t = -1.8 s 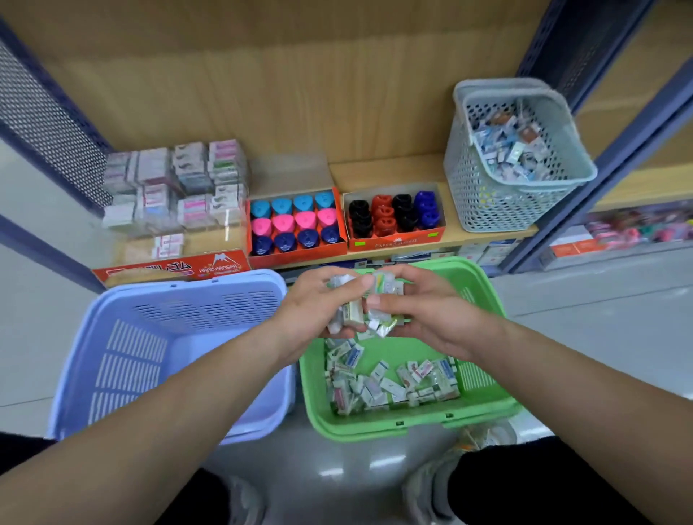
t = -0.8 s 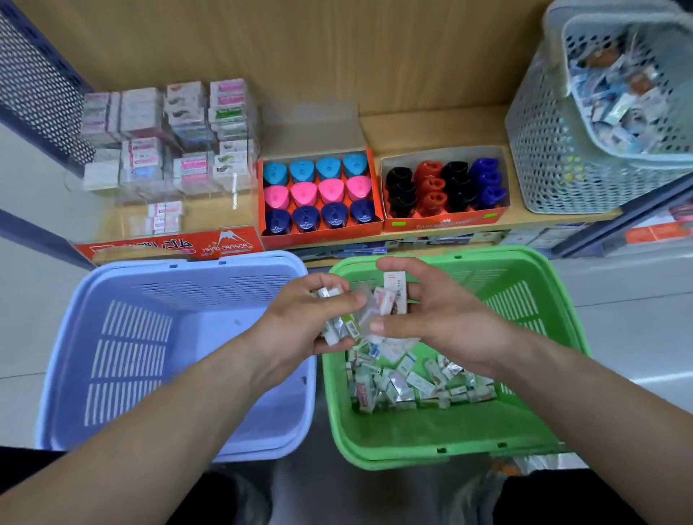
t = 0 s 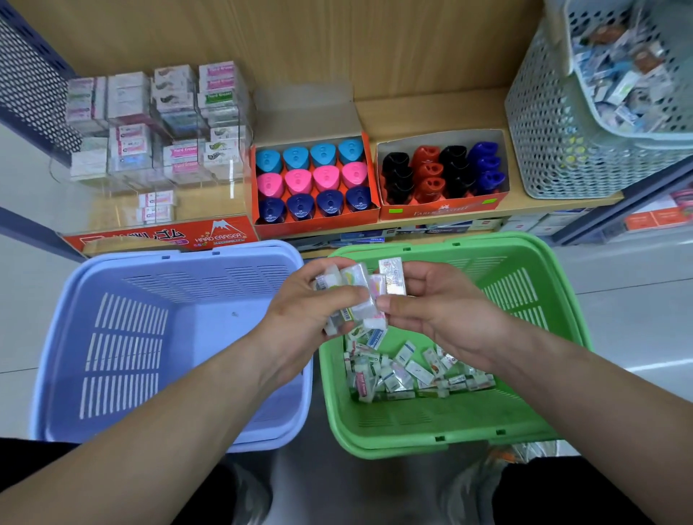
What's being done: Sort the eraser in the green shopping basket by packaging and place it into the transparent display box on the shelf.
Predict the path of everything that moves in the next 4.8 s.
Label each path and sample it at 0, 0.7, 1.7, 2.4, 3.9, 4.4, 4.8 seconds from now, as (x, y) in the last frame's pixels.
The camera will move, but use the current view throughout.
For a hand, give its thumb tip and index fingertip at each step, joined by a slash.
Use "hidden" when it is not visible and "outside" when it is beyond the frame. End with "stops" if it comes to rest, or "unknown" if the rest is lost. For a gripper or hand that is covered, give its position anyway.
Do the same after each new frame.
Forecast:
white eraser with brown picture: (392, 276) (409, 267) (318, 293) (221, 143) (210, 132) stops
white eraser with pink-edged sleeve: (376, 298) (379, 285) (262, 277) (65, 229) (141, 183) (125, 194) (127, 205)
clear-wrapped eraser with green swoosh: hidden hidden hidden hidden (68, 188) outside (2, 215)
white eraser with pale green sleeve: hidden hidden (224, 257) (29, 205) (52, 189) outside outside
left hand: (371, 291)/(360, 265) (380, 274)/(368, 259) (266, 261)/(253, 241) (75, 211)/(61, 188) (87, 197)/(72, 175) (16, 220)/outside (20, 219)/(2, 203)
right hand: (377, 307)/(370, 282) (385, 290)/(383, 272) (321, 286)/(329, 270) (229, 145)/(223, 137) (156, 179)/(142, 164) (145, 189)/(137, 184) (144, 206)/(144, 214)

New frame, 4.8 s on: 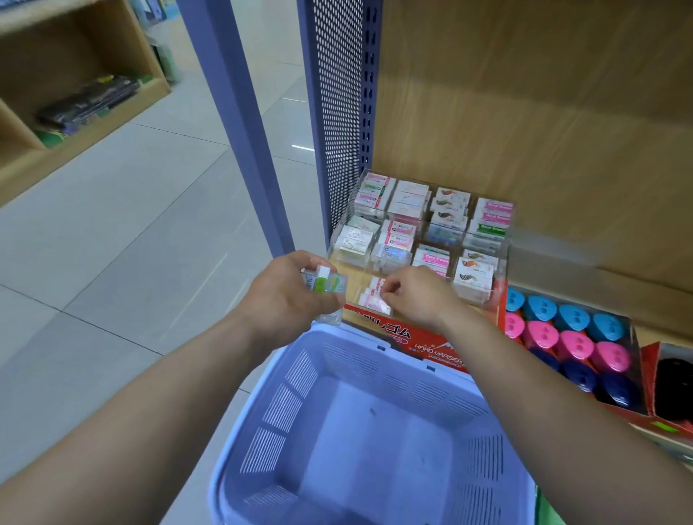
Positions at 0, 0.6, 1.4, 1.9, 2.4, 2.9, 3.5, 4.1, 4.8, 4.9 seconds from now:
clear-wrapped eraser with green swoosh: (337, 285) (363, 283) (382, 290) (382, 296) stops
white eraser with pale green sleeve: (322, 279) (339, 271) (327, 277) (352, 284) (404, 278) (447, 275) (459, 270) (361, 221) stops
clear-wrapped light blue eraser: hidden hidden (315, 273) (328, 276) (335, 276) (342, 281) (358, 275) (327, 267) (340, 267) (341, 266)
left hand: (347, 294)/(337, 273) (368, 292)/(359, 267) (353, 287)/(334, 271) (359, 297)/(350, 278) (364, 299)/(351, 274) (362, 305)/(354, 283) (370, 295)/(372, 283) (341, 280)/(336, 267) (356, 279)/(341, 266) (356, 278)/(344, 266)
right hand: (387, 294)/(380, 299) (382, 268)/(366, 257) (389, 279)/(385, 276) (389, 261)/(378, 257) (414, 279)/(411, 270) (456, 275)/(445, 263) (452, 271)/(453, 255) (369, 219)/(363, 216) (375, 230)/(370, 234) (370, 231)/(376, 242)

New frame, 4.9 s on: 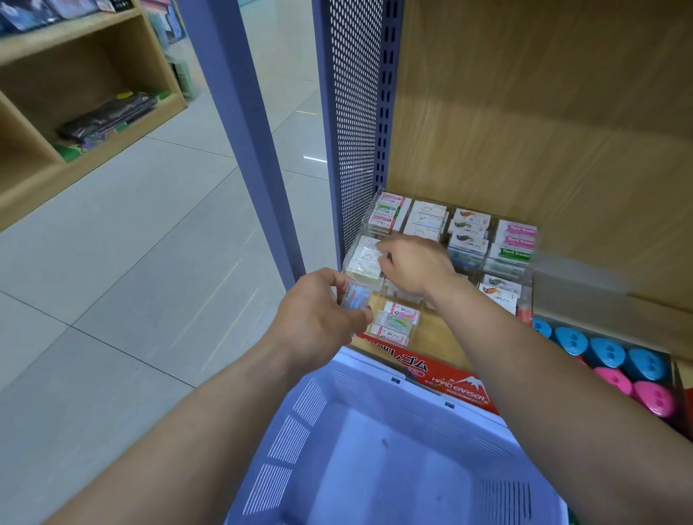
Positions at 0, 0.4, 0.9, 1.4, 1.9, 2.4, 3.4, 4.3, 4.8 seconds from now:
clear-wrapped light blue eraser: (355, 297) (359, 296) (385, 288) (411, 305) (388, 322) (390, 324) (393, 330) stops
eraser with dark green sleeve: hidden hidden hidden hidden (355, 316) (398, 314) (462, 268) (456, 274) (463, 275)
left hand: (371, 311)/(358, 297) (373, 309)/(358, 294) (392, 304)/(382, 277) (370, 317)/(366, 287) (355, 335)/(366, 304) (404, 336)/(396, 302) (411, 333)/(402, 307) (421, 335)/(413, 314) (423, 336)/(415, 315)
right hand: (385, 254)/(391, 265) (379, 258)/(377, 247) (399, 295)/(395, 279) (425, 300)/(417, 295) (400, 321)/(394, 331) (394, 307)/(387, 292) (465, 254)/(472, 253) (468, 270)/(460, 263) (460, 282)/(451, 260)

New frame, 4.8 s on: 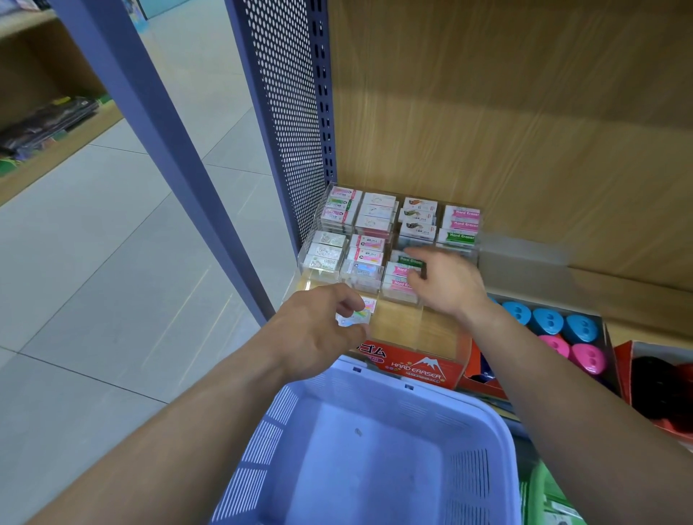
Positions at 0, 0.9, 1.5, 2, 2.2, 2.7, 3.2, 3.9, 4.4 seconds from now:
eraser with dark green sleeve: (409, 261) (465, 299) hidden hidden hidden hidden hidden hidden hidden
left hand: (371, 324)/(364, 305) outside/(568, 492) outside outside outside outside outside outside outside
right hand: (411, 268)/(402, 248) outside/(676, 509) outside outside outside outside outside outside outside

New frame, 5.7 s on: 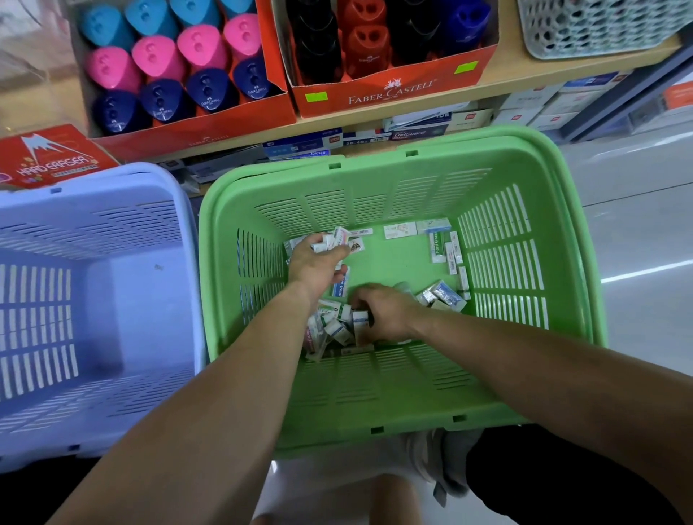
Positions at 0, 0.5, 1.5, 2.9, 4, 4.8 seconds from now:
handful of small wrapped erasers: (334, 240) (344, 243) outside (104, 206) (143, 212) outside
white eraser with blue stripe: (361, 320) (360, 321) (321, 326) (224, 213) (258, 192) (55, 222)
clear-wrapped pale lilac eraser: hidden hidden (281, 283) (170, 204) (174, 216) outside
left hand: (350, 247)/(327, 235) (361, 252)/(340, 233) (51, 321)/(49, 274) (127, 178)/(155, 167) (165, 192)/(171, 169) outside
right hand: (355, 343)/(352, 308) (357, 343)/(354, 316) (234, 426)/(260, 272) (171, 246)/(189, 193) (229, 205)/(226, 146) (99, 236)/(68, 185)

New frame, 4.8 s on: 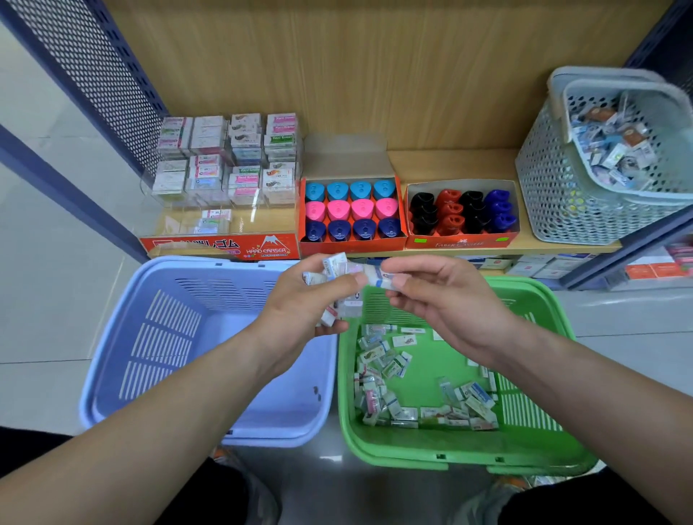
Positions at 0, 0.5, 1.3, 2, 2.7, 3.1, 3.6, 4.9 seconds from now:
handful of small wrapped erasers: (331, 284) (312, 273) (102, 243) (79, 221) (73, 222) (73, 220) (92, 204) (97, 216)
white eraser with blue stripe: (379, 278) (367, 272) (264, 212) (194, 207) (198, 209) (183, 207) stops
clear-wrapped pale lilac eraser: (351, 292) (328, 279) (201, 247) (100, 221) (92, 221) (93, 219) (129, 205) (201, 220)
left hand: (366, 278)/(357, 270) (342, 267)/(331, 254) (145, 252)/(130, 244) (112, 226)/(99, 219) (105, 226)/(93, 221) (107, 225)/(98, 221) (115, 198)/(133, 201) (129, 220)/(122, 215)
right hand: (394, 285)/(385, 267) (376, 274)/(368, 257) (279, 218)/(279, 209) (203, 200)/(205, 196) (203, 214)/(199, 200) (194, 208)/(186, 198) (134, 202)/(128, 191) (206, 213)/(204, 212)

